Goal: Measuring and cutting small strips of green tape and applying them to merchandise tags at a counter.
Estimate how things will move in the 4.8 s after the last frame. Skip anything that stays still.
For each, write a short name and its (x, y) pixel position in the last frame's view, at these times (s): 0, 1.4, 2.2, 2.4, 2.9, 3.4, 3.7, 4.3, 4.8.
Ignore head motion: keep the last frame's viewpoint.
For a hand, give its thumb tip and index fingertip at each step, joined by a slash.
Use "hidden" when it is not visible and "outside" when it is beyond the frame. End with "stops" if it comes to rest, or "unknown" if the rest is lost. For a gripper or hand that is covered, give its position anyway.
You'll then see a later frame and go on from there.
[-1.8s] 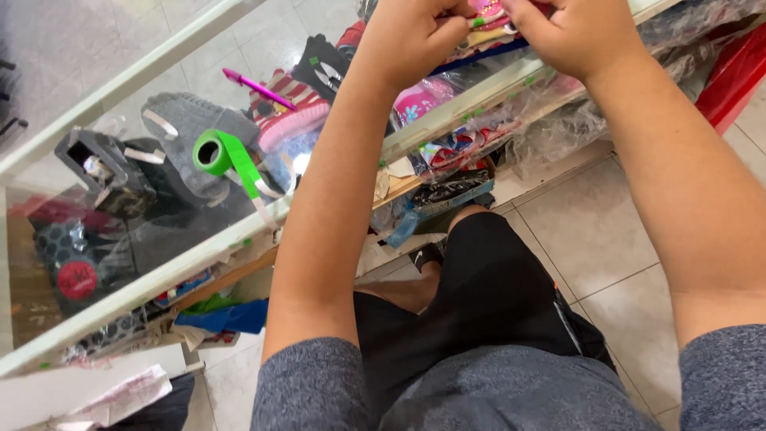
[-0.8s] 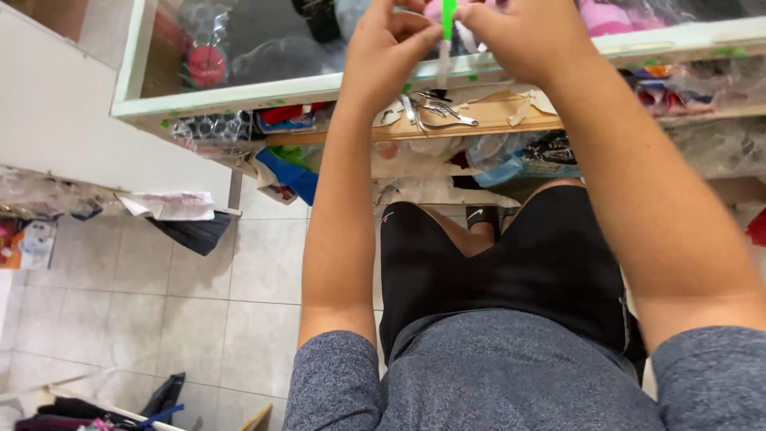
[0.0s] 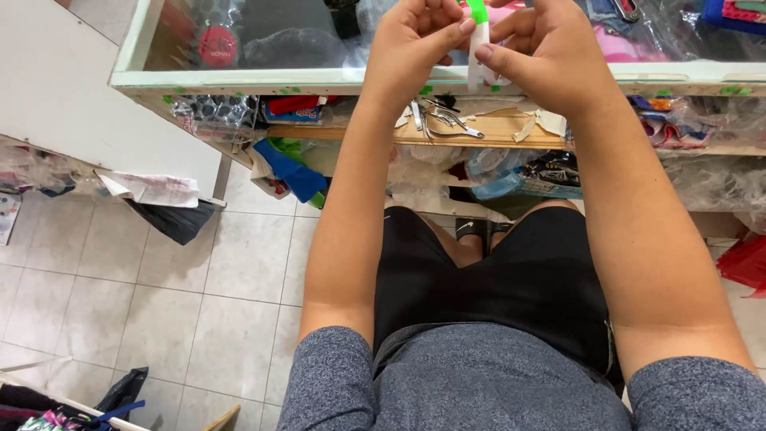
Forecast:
roll of green label tape: (478, 11) (484, 27) (483, 21) (484, 20) (448, 2) (421, 2) stops
small green sticker: hidden hidden (467, 25) (465, 24) (367, 12) outside (317, 3) hidden hidden
left hand: (470, 24)/(462, 23) (474, 34)/(477, 37) (466, 38)/(468, 21) (457, 28)/(464, 21) (358, 19)/(358, 7) outside (310, 6)/(305, 7) (327, 23)/(302, 31) (335, 29)/(315, 33)
right hand: (479, 54)/outside (480, 42)/(488, 28) (486, 42)/(492, 37) (486, 43)/(491, 40) (494, 32)/(501, 16) outside outside outside outside

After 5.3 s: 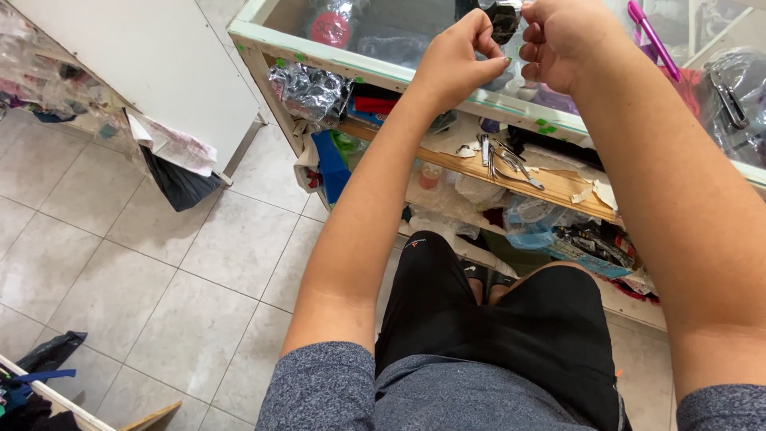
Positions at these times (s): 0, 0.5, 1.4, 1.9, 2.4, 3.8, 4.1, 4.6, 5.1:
small green sticker: hidden hidden (503, 54) (580, 188) (690, 242) (697, 270) (695, 272) (698, 275) (711, 276)
piece of clear tape: hidden (518, 16) (517, 43) (621, 204) (673, 251) (696, 274) (694, 275) (701, 273) (711, 278)
left hand: (497, 64)/(478, 49) (495, 64)/(477, 50) (495, 56)/(469, 49) (574, 190)/(561, 182) (670, 247)/(668, 220) (699, 271)/(682, 240) (699, 272)/(679, 242) (703, 280)/(687, 243) (718, 283)/(689, 240)
right hand: (523, 14)/(532, 21) (522, 21)/(533, 30) (518, 43)/(520, 56) (630, 203)/(636, 208) (685, 261)/(691, 262) (690, 279)/(695, 279) (689, 281)/(691, 279) (692, 280)/(693, 279) (706, 281)/(708, 288)

